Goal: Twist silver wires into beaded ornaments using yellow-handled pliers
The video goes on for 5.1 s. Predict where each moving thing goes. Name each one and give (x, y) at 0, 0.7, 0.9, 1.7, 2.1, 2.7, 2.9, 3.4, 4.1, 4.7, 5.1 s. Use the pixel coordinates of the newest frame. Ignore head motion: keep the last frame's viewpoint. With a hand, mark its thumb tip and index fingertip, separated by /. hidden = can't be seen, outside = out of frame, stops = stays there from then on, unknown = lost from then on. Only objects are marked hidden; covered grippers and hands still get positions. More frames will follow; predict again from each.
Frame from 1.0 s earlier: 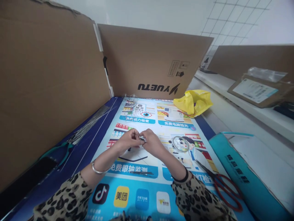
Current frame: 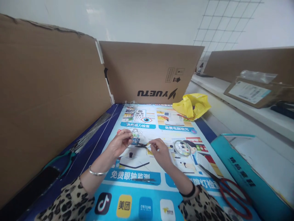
beaded silver wire ornament: (136, 138) (152, 144) (155, 146) (150, 144) (150, 144) (150, 142) (149, 143) (147, 145) (148, 151) (148, 154) (149, 147)
left hand: (133, 135)/(129, 133) (152, 143)/(148, 138) (153, 146)/(148, 140) (147, 142)/(142, 138) (147, 139)/(143, 135) (146, 138)/(144, 136) (147, 139)/(143, 136) (142, 142)/(136, 140) (149, 159)/(144, 151) (142, 155)/(139, 149) (144, 142)/(141, 137)
right hand: (152, 147)/(148, 145) (158, 147)/(153, 142) (164, 147)/(155, 141) (158, 145)/(156, 146) (156, 147)/(149, 145) (154, 145)/(153, 145) (150, 150)/(149, 145) (157, 142)/(155, 140) (156, 145)/(151, 141) (159, 158)/(153, 149) (157, 162)/(157, 138)

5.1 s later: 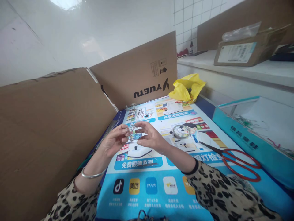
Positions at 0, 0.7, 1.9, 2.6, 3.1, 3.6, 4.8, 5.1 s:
beaded silver wire ornament: (132, 133) (146, 123) (143, 127) (139, 128) (142, 133) (140, 123) (152, 109) (152, 110)
left hand: (128, 130)/(127, 127) (142, 120)/(139, 117) (139, 125)/(137, 122) (136, 126)/(135, 122) (138, 134)/(138, 129) (143, 122)/(142, 118) (153, 110)/(153, 109) (153, 111)/(153, 111)
right hand: (139, 142)/(138, 125) (151, 123)/(151, 117) (146, 127)/(149, 126) (147, 130)/(145, 121) (147, 126)/(143, 126) (151, 130)/(151, 130) (152, 138)/(149, 139) (152, 139)/(150, 139)

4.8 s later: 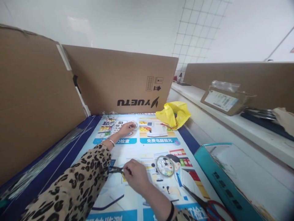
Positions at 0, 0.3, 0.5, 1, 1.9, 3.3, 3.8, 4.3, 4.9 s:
beaded silver wire ornament: hidden hidden hidden hidden hidden hidden hidden (102, 123) (104, 148)
left hand: (136, 127)/(136, 125) (136, 128)/(136, 128) (134, 129)/(134, 129) (130, 130)/(134, 130) (133, 127)/(134, 123) (138, 122)/(138, 120) (135, 118)/(136, 118) (103, 123)/(103, 122) (102, 149)/(101, 149)

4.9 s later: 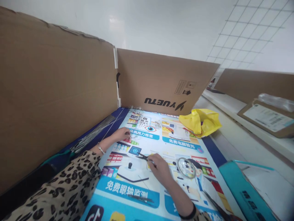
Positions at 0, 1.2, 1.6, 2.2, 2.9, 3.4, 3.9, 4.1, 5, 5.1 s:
beaded silver wire ornament: (132, 136) (132, 162) (132, 163) (133, 164) (131, 164) (132, 165) (130, 164) stops
yellow-handled pliers: (147, 158) (147, 158) (147, 158) (147, 158) (150, 150) (150, 158) (150, 158) (150, 158) (151, 165) (150, 172)
left hand: (131, 137)/(130, 137) (125, 163)/(129, 159) (124, 165)/(126, 166) (123, 165)/(125, 167) (123, 165)/(125, 167) (122, 167)/(124, 166) (122, 164)/(124, 165) (122, 163)/(124, 163) stops
right hand: (150, 162)/(147, 160) (139, 170)/(138, 156) (139, 172)/(138, 162) (142, 168)/(140, 160) (140, 153)/(140, 155) (189, 164)/(191, 168) (151, 188)/(153, 188) (153, 193)/(149, 192) (159, 174)/(158, 176) (159, 181)/(158, 183)

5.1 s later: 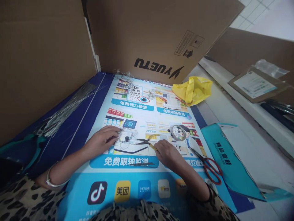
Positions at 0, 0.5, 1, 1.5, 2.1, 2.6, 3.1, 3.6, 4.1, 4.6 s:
yellow-handled pliers: (148, 142) (153, 124) stops
left hand: (117, 138)/(119, 138) (116, 135)/(118, 135) (108, 133)/(113, 133) (112, 137)/(117, 135) (114, 138)/(117, 135) (114, 137)/(116, 132) (116, 139)/(119, 131) (116, 139)/(118, 134) (115, 139)/(118, 135) (117, 144)/(119, 133)
right hand: (158, 148)/(156, 150) (158, 131)/(156, 131) (132, 138)/(128, 131) (131, 140)/(130, 130) (131, 140)/(131, 129) (135, 136)/(135, 128) (134, 139)/(134, 131) (134, 139)/(135, 132) (133, 140)/(137, 132) (132, 145)/(135, 131)

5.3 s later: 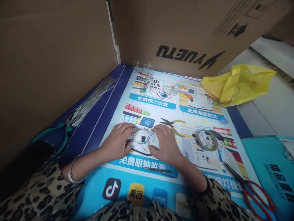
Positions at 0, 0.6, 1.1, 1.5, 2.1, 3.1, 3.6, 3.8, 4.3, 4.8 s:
small bunch of short silver wires: (158, 171) (158, 171) (158, 171) (158, 171) (158, 171) (162, 175) (165, 177) (167, 179) (169, 194) (162, 198)
left hand: (128, 143)/(137, 132) (128, 142)/(137, 130) (128, 142)/(136, 128) (130, 142)/(138, 129) (132, 143)/(138, 129) (156, 173)/(160, 164) (157, 176)/(156, 174) (157, 178)/(156, 176) (160, 183)/(157, 182) (176, 161)/(175, 156)
right hand: (151, 146)/(151, 131) (148, 145)/(147, 128) (148, 148)/(149, 131) (148, 147)/(149, 130) (164, 135)/(161, 135) (181, 167)/(179, 170) (180, 171)/(179, 174) (178, 169)/(178, 172) (174, 162)/(172, 162) (180, 170)/(180, 171)

